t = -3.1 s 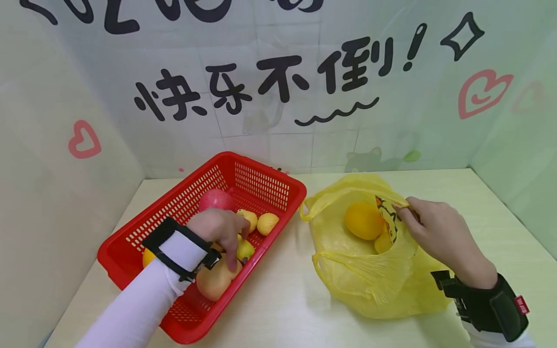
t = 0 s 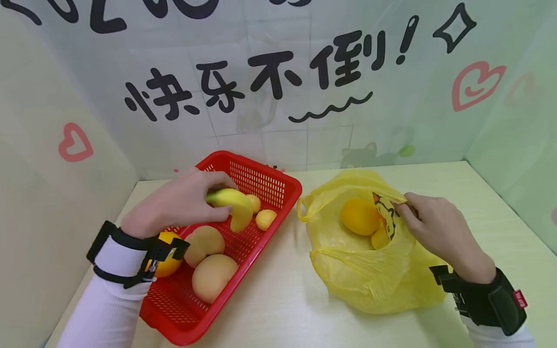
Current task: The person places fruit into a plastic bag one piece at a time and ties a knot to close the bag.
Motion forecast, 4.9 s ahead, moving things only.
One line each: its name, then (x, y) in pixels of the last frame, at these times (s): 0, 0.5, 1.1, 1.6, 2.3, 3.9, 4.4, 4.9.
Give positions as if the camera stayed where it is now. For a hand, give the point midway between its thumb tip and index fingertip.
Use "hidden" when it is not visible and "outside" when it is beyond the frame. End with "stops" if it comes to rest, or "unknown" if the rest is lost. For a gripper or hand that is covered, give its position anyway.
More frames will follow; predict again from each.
yellow banana: (237, 202) (255, 173) (318, 187) (347, 214) (371, 240) (377, 244) stops
left hand: (232, 204) (241, 170) (299, 181) (334, 213) (355, 240) (363, 247) stops

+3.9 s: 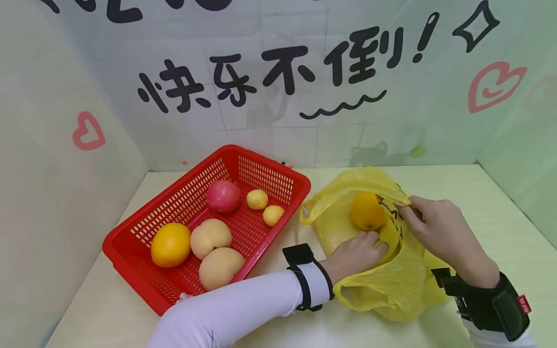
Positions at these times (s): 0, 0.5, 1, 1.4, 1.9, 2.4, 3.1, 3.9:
left hand: (372, 248) (368, 246) (369, 250) (370, 245) (364, 222) (311, 180) (258, 176) (237, 188)

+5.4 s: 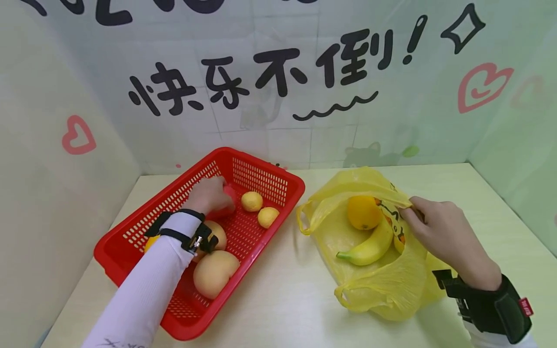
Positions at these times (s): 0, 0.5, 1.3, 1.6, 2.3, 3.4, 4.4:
red apple: (223, 198) (238, 172) (300, 181) (318, 192) (348, 224) (360, 222) (363, 223)
left hand: (229, 196) (243, 172) (302, 179) (318, 191) (344, 222) (360, 221) (359, 222)
right hand: (399, 215) (397, 216) (397, 217) (397, 216) (396, 215) (391, 211) (385, 211)

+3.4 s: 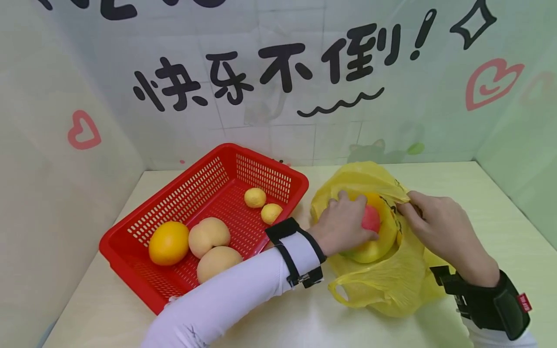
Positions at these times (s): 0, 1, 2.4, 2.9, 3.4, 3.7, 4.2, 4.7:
red apple: (365, 220) (367, 221) (362, 222) (360, 221) (357, 220) (352, 221) stops
left hand: (364, 219) (363, 220) (359, 220) (356, 218) (357, 216) (344, 206) (293, 194) (247, 204)

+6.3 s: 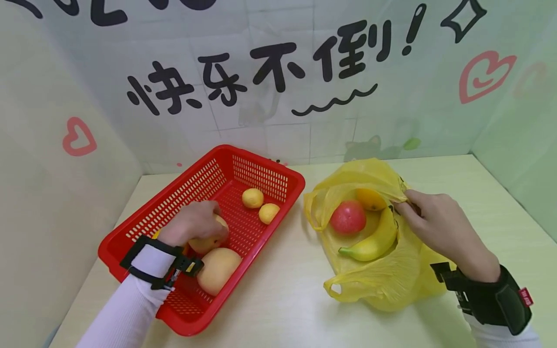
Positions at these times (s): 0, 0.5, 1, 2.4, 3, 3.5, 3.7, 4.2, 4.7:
pale peach: (210, 235) (221, 218) (260, 199) (367, 234) (376, 231) (380, 233) (382, 234) (387, 241) (386, 245)
left hand: (223, 225) (231, 208) (263, 193) (367, 227) (377, 225) (381, 231) (382, 233) (386, 242) (390, 248)

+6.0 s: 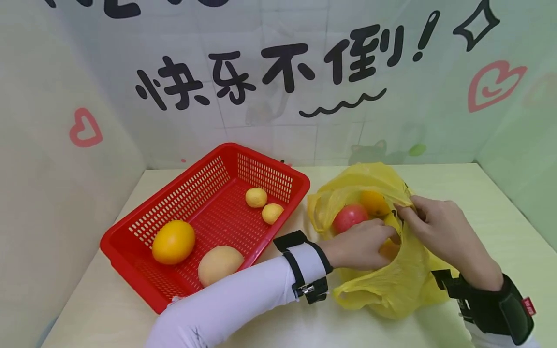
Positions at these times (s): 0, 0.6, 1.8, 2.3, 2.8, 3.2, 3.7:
pale peach: (220, 266) (220, 266) (220, 266) (220, 266) (222, 269) (222, 267) (226, 255)
left hand: (387, 247) (362, 236) (253, 232) (233, 262) (229, 269) (231, 265) (235, 253)

